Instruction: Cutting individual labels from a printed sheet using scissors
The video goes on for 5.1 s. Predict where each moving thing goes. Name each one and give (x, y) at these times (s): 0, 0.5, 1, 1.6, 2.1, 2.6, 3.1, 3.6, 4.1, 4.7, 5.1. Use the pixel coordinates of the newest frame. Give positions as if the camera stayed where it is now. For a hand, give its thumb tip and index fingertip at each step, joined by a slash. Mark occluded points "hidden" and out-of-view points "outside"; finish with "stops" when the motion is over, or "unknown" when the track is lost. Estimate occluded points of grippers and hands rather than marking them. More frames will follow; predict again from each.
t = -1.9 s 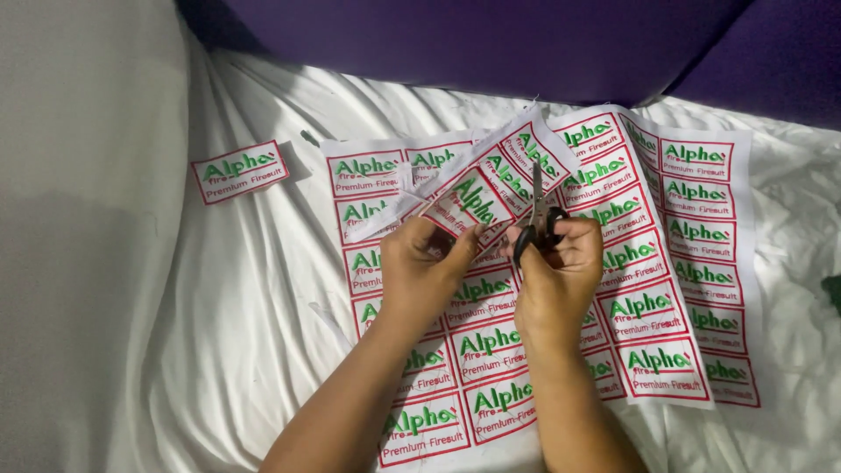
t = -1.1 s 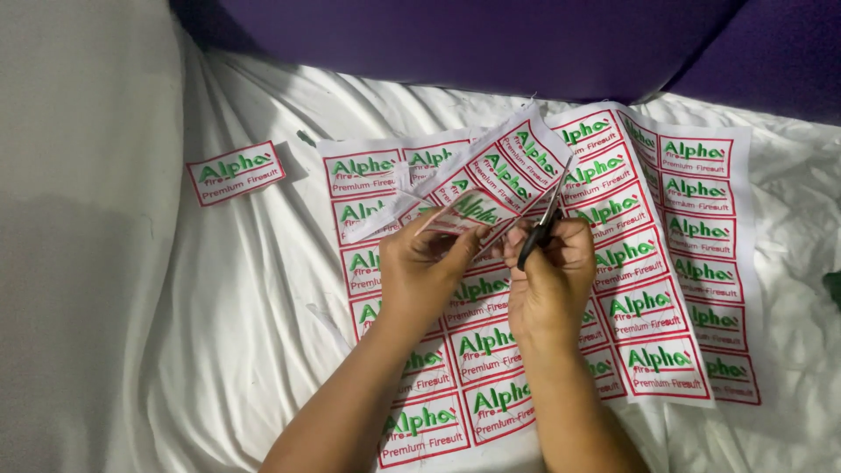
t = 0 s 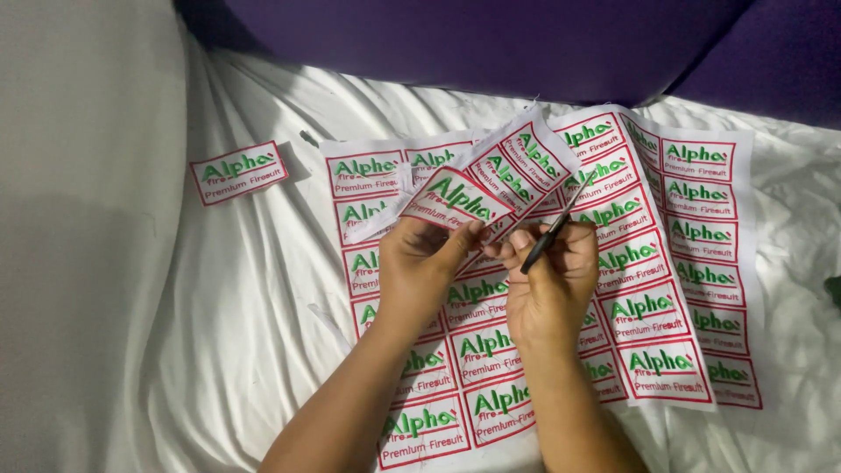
black-handled scissors: (562, 219) (532, 213) (685, 213) (500, 233) (486, 248) (483, 250) (482, 250) (480, 248) (489, 243) (478, 249) (480, 250)
cut-out Alpha label: (456, 204) (463, 208) (400, 170) (430, 158) (425, 156) (420, 158) (425, 159) (426, 158) (415, 156) (421, 163) (428, 168)
left hand: (477, 226)/(474, 221) (488, 227)/(481, 240) (427, 195)/(413, 223) (435, 206)/(432, 190) (440, 209)/(432, 188) (437, 209)/(429, 189) (439, 212)/(432, 191) (440, 212)/(432, 188) (431, 207)/(422, 187) (432, 210)/(428, 194) (425, 211)/(434, 201)
right hand: (521, 233)/(545, 230) (503, 233)/(541, 233) (652, 207)/(652, 224) (494, 269)/(499, 269) (496, 283)/(492, 293) (494, 279)/(493, 293) (492, 278)/(491, 290) (485, 280)/(487, 277) (494, 280)/(491, 288) (484, 280)/(492, 289) (482, 278)/(490, 282)

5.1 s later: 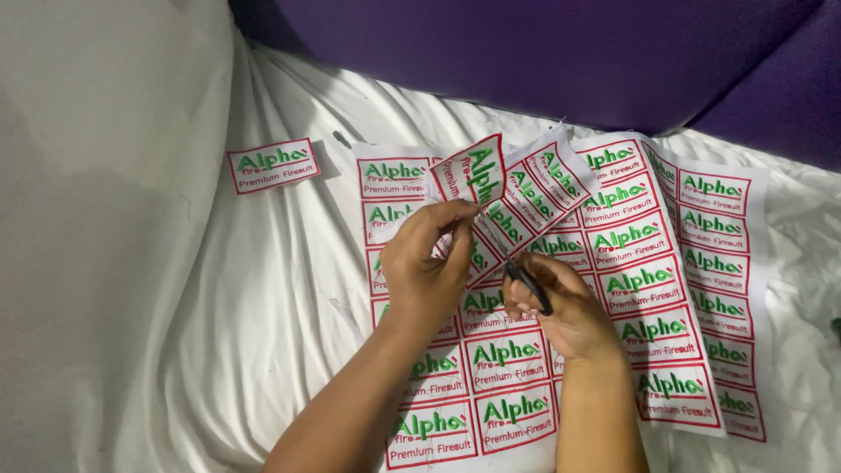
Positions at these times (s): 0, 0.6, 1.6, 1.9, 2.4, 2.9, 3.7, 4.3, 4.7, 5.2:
black-handled scissors: (509, 260) (505, 264) (508, 261) (507, 260) (508, 263) (511, 264) (507, 263) (521, 251) (550, 225) (530, 236)
cut-out Alpha label: (470, 176) (448, 162) (453, 165) (461, 172) (454, 167) (451, 164) (464, 174) (450, 162) (470, 176) (463, 171)
left hand: (463, 217)/(474, 208) (459, 212)/(453, 194) (468, 213)/(458, 195) (463, 215)/(461, 203) (458, 212)/(455, 197) (458, 211)/(451, 195) (459, 211)/(458, 200) (456, 209)/(449, 190) (486, 220)/(474, 202) (472, 220)/(467, 199)
right hand: (509, 287)/(515, 292) (507, 293)/(512, 296) (512, 289)/(514, 296) (511, 289)/(515, 291) (506, 289)/(513, 290) (513, 290)/(512, 289) (514, 289)/(521, 294) (516, 280)/(521, 280) (519, 258)/(543, 242) (512, 274)/(524, 261)

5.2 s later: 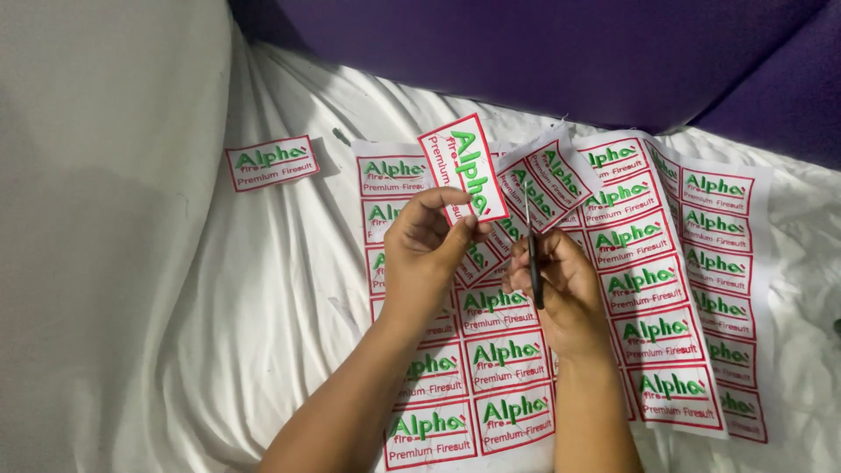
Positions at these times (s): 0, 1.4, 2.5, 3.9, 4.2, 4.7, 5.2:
black-handled scissors: (531, 236) (505, 259) (505, 259) (506, 260) (504, 260) (506, 260) (584, 254)
cut-out Alpha label: (463, 171) (449, 162) (465, 174) (456, 167) (456, 167) (447, 161) (488, 188)
left hand: (472, 220)/(467, 199) (468, 213)/(458, 194) (454, 217)/(464, 209) (457, 213)/(456, 198) (456, 212)/(457, 198) (456, 210)/(455, 197) (499, 229)/(482, 204)
right hand: (512, 274)/(524, 262) (510, 284)/(502, 299) (511, 279)/(514, 303) (512, 280)/(516, 303) (513, 278)/(515, 303) (516, 280)/(515, 302) (539, 252)/(587, 240)

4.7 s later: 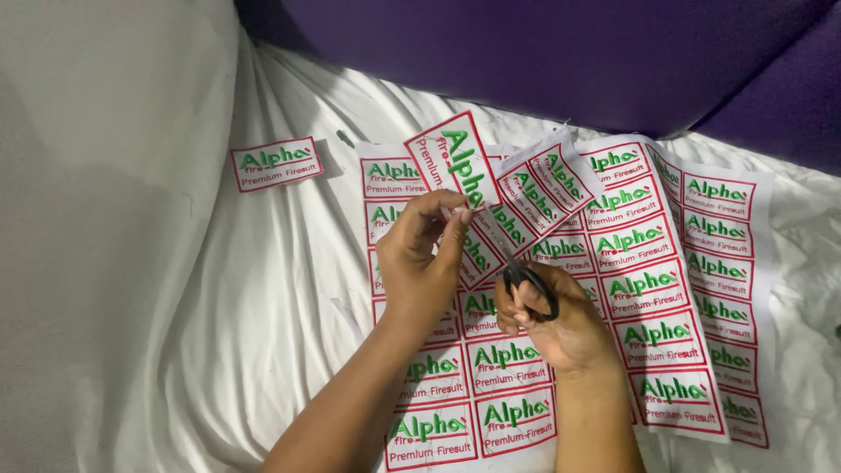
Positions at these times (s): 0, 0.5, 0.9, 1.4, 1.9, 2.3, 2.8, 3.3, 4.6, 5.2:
black-handled scissors: (510, 263) (588, 258) (559, 263) (548, 260) (582, 259) (583, 256) (551, 252) (571, 251) (516, 243) (517, 244)
cut-out Alpha label: (452, 164) (492, 192) (503, 220) (517, 230) (499, 212) (500, 209) (520, 239) (476, 192) (445, 174) (456, 178)
left hand: (461, 213)/(459, 200) (503, 232)/(486, 207) (507, 254)/(496, 251) (529, 261)/(521, 252) (510, 250)/(501, 244) (518, 241)/(506, 235) (526, 261)/(519, 251) (497, 228)/(483, 218) (461, 212)/(460, 207) (467, 217)/(471, 212)
right hand: (519, 283)/(518, 305) (543, 255)/(590, 244) (537, 258)/(594, 254) (547, 273)/(600, 260) (550, 254)/(611, 249) (550, 254)/(608, 250) (547, 265)/(603, 265) (544, 259)/(583, 246) (513, 273)/(546, 256) (518, 264)/(551, 256)

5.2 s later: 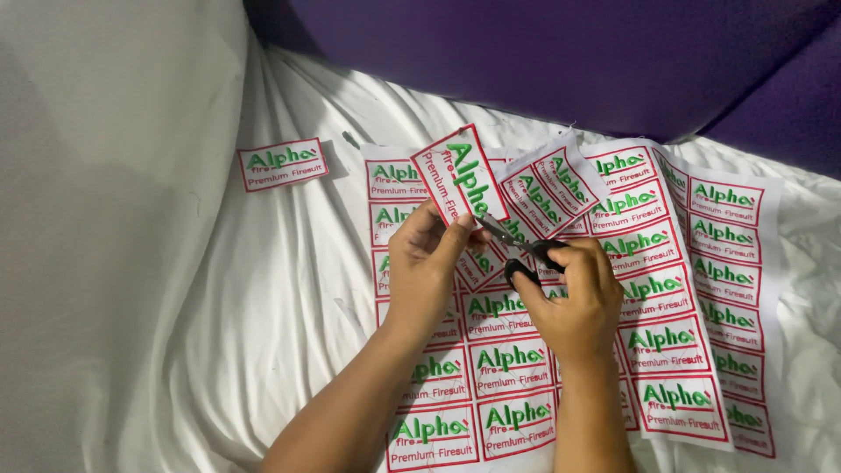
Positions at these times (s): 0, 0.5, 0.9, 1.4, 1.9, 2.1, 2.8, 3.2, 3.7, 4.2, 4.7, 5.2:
cut-out Alpha label: (459, 179) (463, 179) (458, 180) (475, 185) (484, 194) (488, 197) (496, 209) stops
left hand: (469, 218)/(473, 213) (469, 219)/(474, 214) (463, 217)/(472, 214) (475, 217)/(461, 189) (471, 209)/(458, 188) (471, 211)/(450, 194) (461, 212)/(463, 216) stops

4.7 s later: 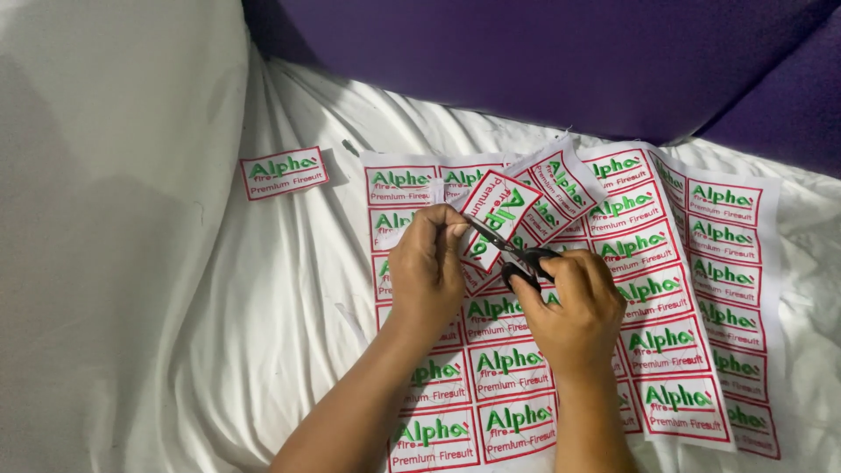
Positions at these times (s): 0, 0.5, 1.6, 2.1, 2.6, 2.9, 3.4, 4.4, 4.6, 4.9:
black-handled scissors: (510, 250) (509, 249) (546, 244) (555, 247) (557, 249) (544, 253) (539, 252) (538, 252) (541, 265) (525, 272)
cut-out Alpha label: (497, 218) (496, 218) (496, 215) (517, 217) (530, 227) (511, 236) (505, 236) (501, 233) (487, 228) (492, 229)
left hand: (456, 225)/(461, 232) (455, 225)/(460, 229) (449, 219)/(455, 224) (490, 240)/(474, 216) (460, 221)/(476, 205) (499, 244)/(496, 241) (501, 242)/(504, 233) (493, 244)/(497, 237) (482, 232)/(491, 221) (482, 235)/(487, 221)
right hand: (513, 267)/(546, 268) (513, 268)/(547, 269) (522, 268)/(553, 271) (528, 263)/(553, 261) (530, 268)/(561, 264) (519, 274)/(550, 270) (516, 273)/(548, 268) (516, 272)/(543, 271) (532, 292)/(554, 279) (531, 310)/(555, 290)

